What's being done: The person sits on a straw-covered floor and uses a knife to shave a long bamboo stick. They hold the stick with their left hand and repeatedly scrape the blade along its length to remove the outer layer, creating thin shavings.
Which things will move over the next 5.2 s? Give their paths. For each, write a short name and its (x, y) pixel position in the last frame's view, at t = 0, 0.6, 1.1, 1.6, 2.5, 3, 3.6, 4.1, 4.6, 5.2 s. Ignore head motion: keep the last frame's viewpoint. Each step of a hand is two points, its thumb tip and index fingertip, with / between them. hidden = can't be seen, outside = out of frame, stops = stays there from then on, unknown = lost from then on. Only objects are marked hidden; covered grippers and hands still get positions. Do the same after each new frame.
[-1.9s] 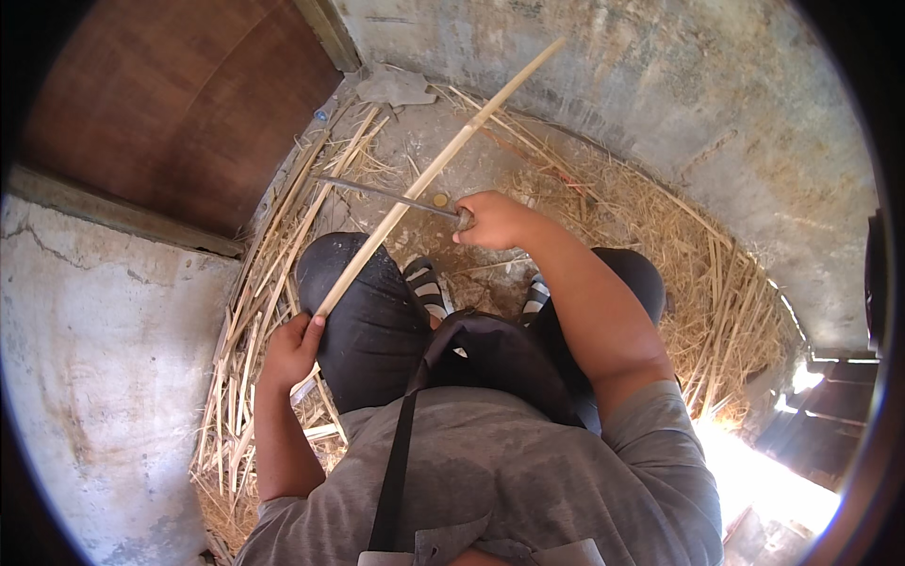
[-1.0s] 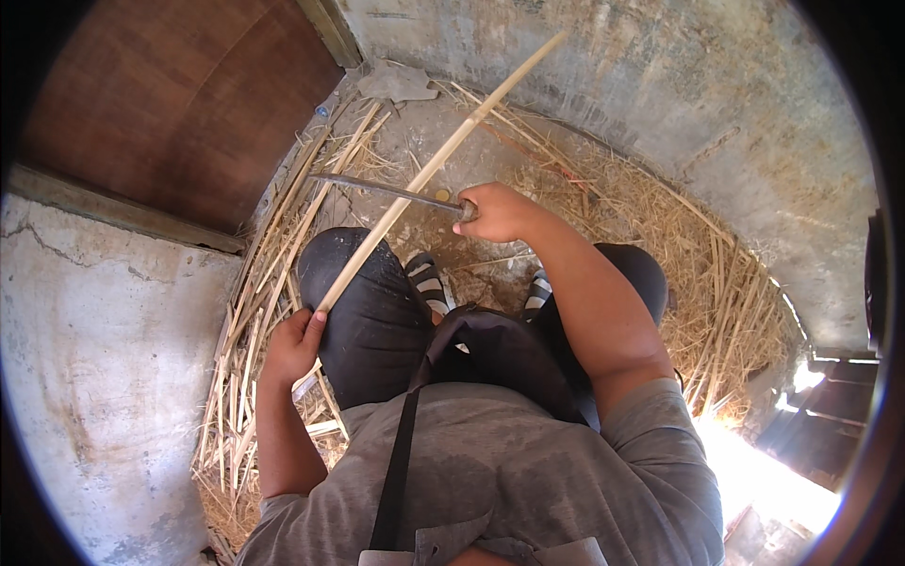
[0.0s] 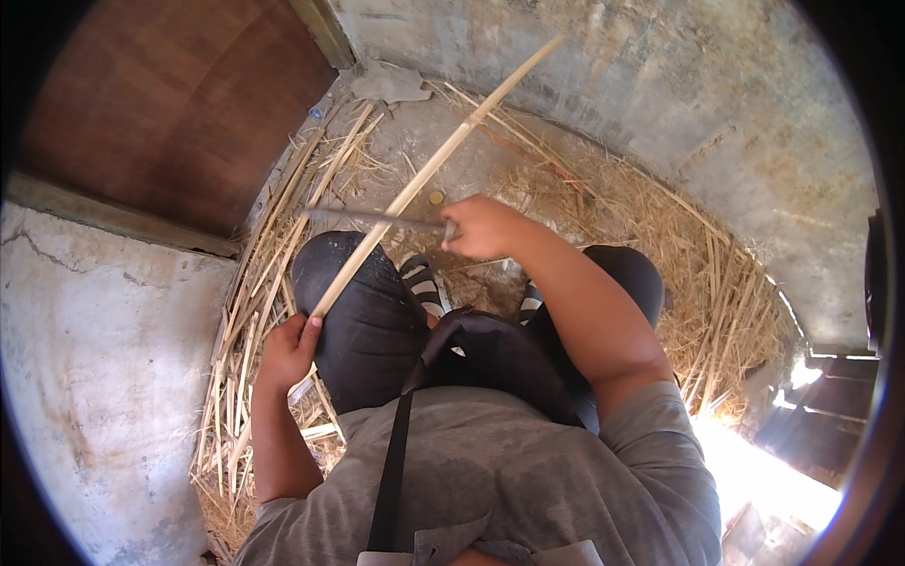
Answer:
long pale bamboo stick: (410, 191) (412, 193) (416, 188) (428, 217) (419, 212) (421, 212) (421, 211) (419, 206) stops
long knife with wooden handle: (390, 219) (376, 240) (386, 227) (416, 194) (441, 173) (386, 239) (386, 240) (437, 173) (452, 158) (404, 199)
left hand: (317, 318)/(307, 341) (317, 320)/(303, 343) (316, 316)/(306, 340) (323, 343)/(310, 363) (325, 339)/(314, 360) stops
right hand: (449, 245)/(452, 227) (443, 262)/(440, 228) (446, 258)/(442, 229) (470, 233)/(473, 209) (470, 217)/(481, 189) (452, 264)/(449, 234) (450, 266)/(449, 237) (473, 217)/(481, 190) (476, 206)/(490, 189) (460, 237)/(463, 213)

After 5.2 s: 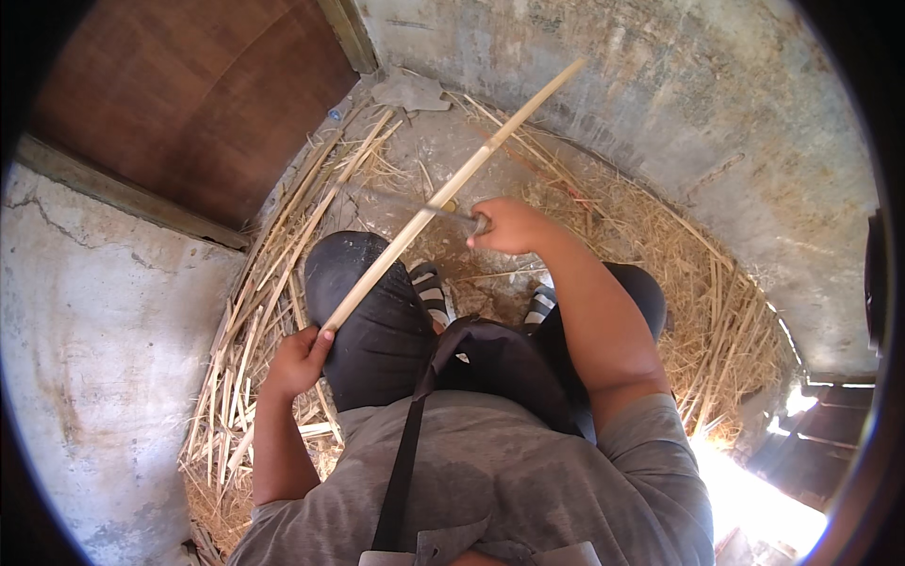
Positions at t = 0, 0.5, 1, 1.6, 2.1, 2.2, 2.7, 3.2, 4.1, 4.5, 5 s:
long knife with wooden handle: (420, 205) (408, 223) (467, 171) (471, 164) (405, 221) (416, 208) (414, 212) (478, 152) (407, 225) (504, 147) (395, 241)
right hand: (473, 246)/(476, 223) (461, 262)/(464, 236) (494, 216)/(505, 197) (495, 210)/(509, 193) (464, 256)/(465, 233) (471, 245)/(475, 223) (470, 253)/(469, 227) (501, 203)/(514, 188) (465, 255)/(466, 224) (511, 198)/(525, 193) (456, 266)/(458, 239)

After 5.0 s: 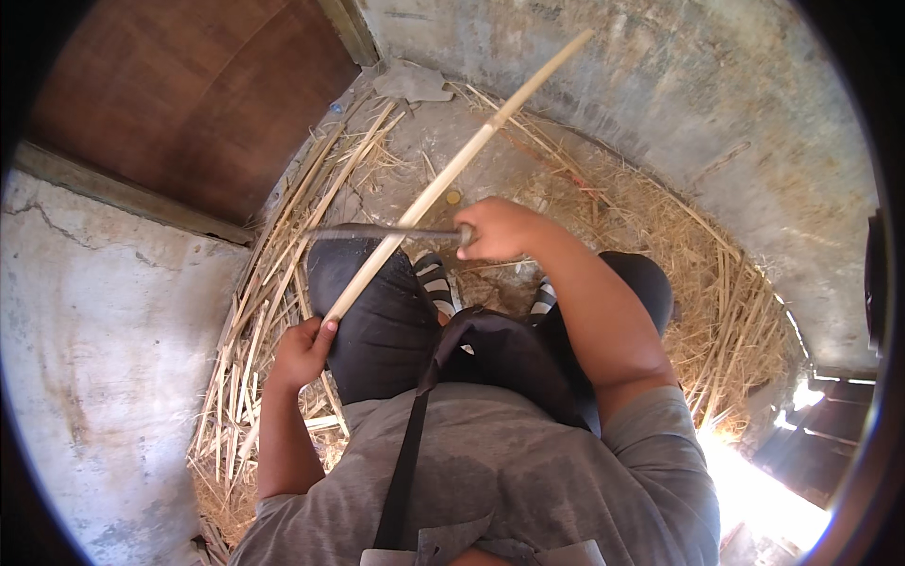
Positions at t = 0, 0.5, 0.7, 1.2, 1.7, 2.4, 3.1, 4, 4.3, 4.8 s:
long knife with wooden handle: (399, 232) (429, 195) (397, 233) (431, 186) (479, 141) (437, 174) (423, 193) (428, 181) (453, 167) (424, 200)
right hand: (461, 256)/(463, 229) (475, 235)/(475, 207) (461, 256)/(461, 231) (473, 233)/(480, 209) (499, 197)/(513, 182) (482, 221)/(491, 199) (474, 231)/(480, 208) (481, 227)/(487, 207) (492, 215)/(498, 191) (478, 236)/(480, 211)

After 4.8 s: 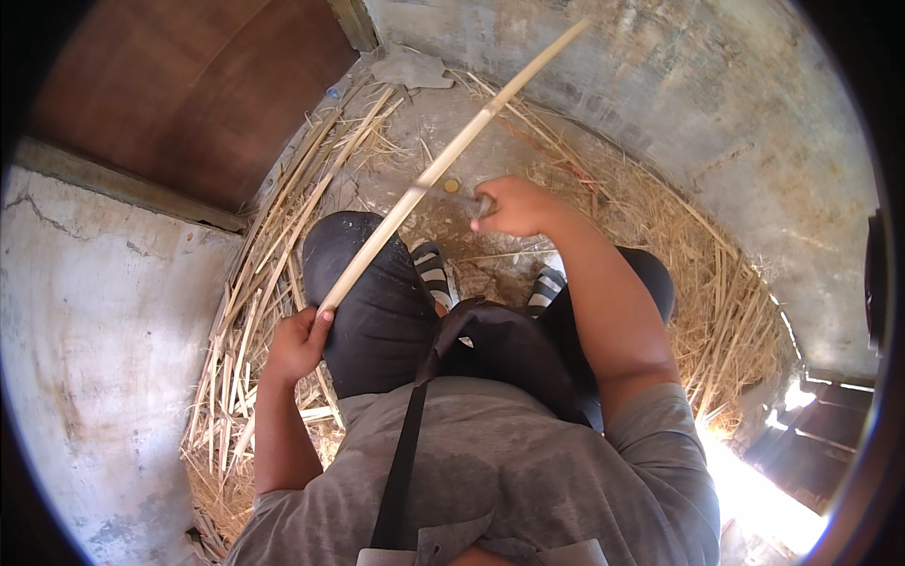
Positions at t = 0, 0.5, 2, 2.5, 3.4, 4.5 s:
long knife with wooden handle: (423, 188) (399, 225) (401, 207) (455, 148) (446, 150) (463, 147)
right hand: (478, 226)/(480, 200) (463, 252)/(465, 229) (459, 245)/(462, 221) (489, 202)/(502, 178) (485, 203)/(498, 184) (490, 196)/(505, 175)

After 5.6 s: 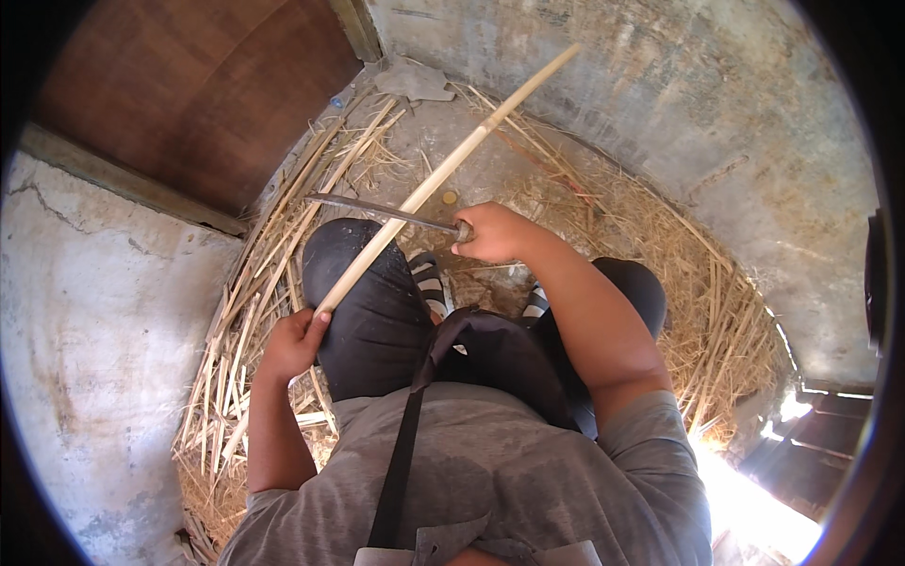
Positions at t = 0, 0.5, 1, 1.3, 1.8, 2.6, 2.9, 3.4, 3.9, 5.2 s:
long knife with wooden handle: (400, 215) (447, 162) (429, 176) (433, 174) (474, 140) (461, 153) (407, 200) (425, 187) (453, 163) (391, 233)
right hand: (456, 253)/(457, 230) (482, 213)/(495, 195) (475, 220)/(489, 201) (474, 224)/(485, 206) (496, 196)/(513, 184) (489, 206)/(503, 185) (464, 243)/(467, 220) (476, 233)/(482, 208) (489, 212)/(498, 185) (454, 250)/(455, 216)

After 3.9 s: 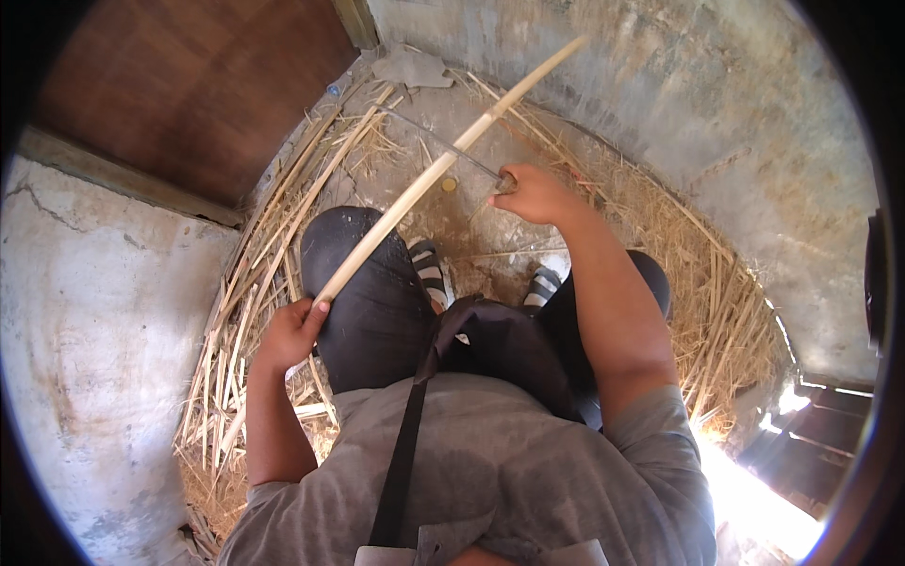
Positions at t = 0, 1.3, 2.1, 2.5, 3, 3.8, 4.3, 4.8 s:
long pale bamboo stick: (430, 174) (422, 180) (424, 211) (397, 253) (386, 274) (411, 234) (425, 221) (443, 214)
long knife with wooden handle: (455, 150) (391, 221) (459, 126) (444, 137) (454, 140) (450, 153) (422, 209) (437, 194)
left hand: (325, 304)/(313, 328) (324, 304)/(313, 328) (325, 333)/(310, 337) (379, 520)/(380, 494) (374, 560)/(422, 519) (337, 333)/(315, 336) (333, 334)/(318, 353) (331, 328)/(323, 348)
right hand: (492, 200)/(501, 172) (456, 239)/(457, 204) (450, 196)/(452, 192) (451, 207)/(451, 202) (457, 207)/(456, 202) (450, 205)/(457, 199) (474, 234)/(477, 212) (479, 233)/(484, 207)

